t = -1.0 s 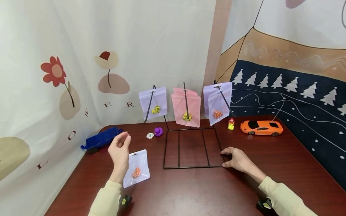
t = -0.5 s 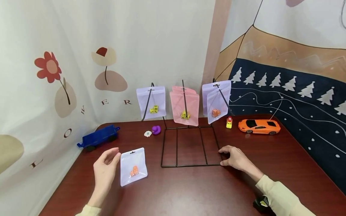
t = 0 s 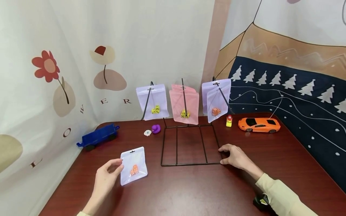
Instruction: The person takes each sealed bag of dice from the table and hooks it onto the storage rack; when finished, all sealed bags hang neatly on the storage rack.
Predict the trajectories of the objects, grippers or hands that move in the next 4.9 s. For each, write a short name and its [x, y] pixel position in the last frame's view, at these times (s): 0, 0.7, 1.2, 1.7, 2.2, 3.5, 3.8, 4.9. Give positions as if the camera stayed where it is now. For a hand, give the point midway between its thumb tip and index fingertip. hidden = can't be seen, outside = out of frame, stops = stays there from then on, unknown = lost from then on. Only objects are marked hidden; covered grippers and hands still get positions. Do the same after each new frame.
lavender bag with orange dice: [134, 166] [134, 166] [134, 166] [136, 165] [137, 164] [138, 156] [142, 155] [141, 138]
left hand: [117, 163] [115, 176] [117, 174] [120, 176] [121, 176] [121, 172] [123, 173] [123, 157]

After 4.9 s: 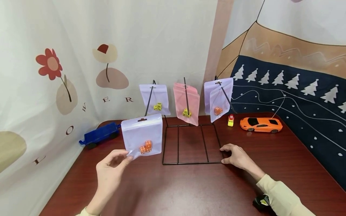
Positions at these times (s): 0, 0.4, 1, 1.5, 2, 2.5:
lavender bag with orange dice: [143, 136] [146, 134] [147, 127] [152, 121] [151, 112] [152, 107]
left hand: [125, 155] [128, 151] [132, 144] [137, 136] [138, 127] [139, 121]

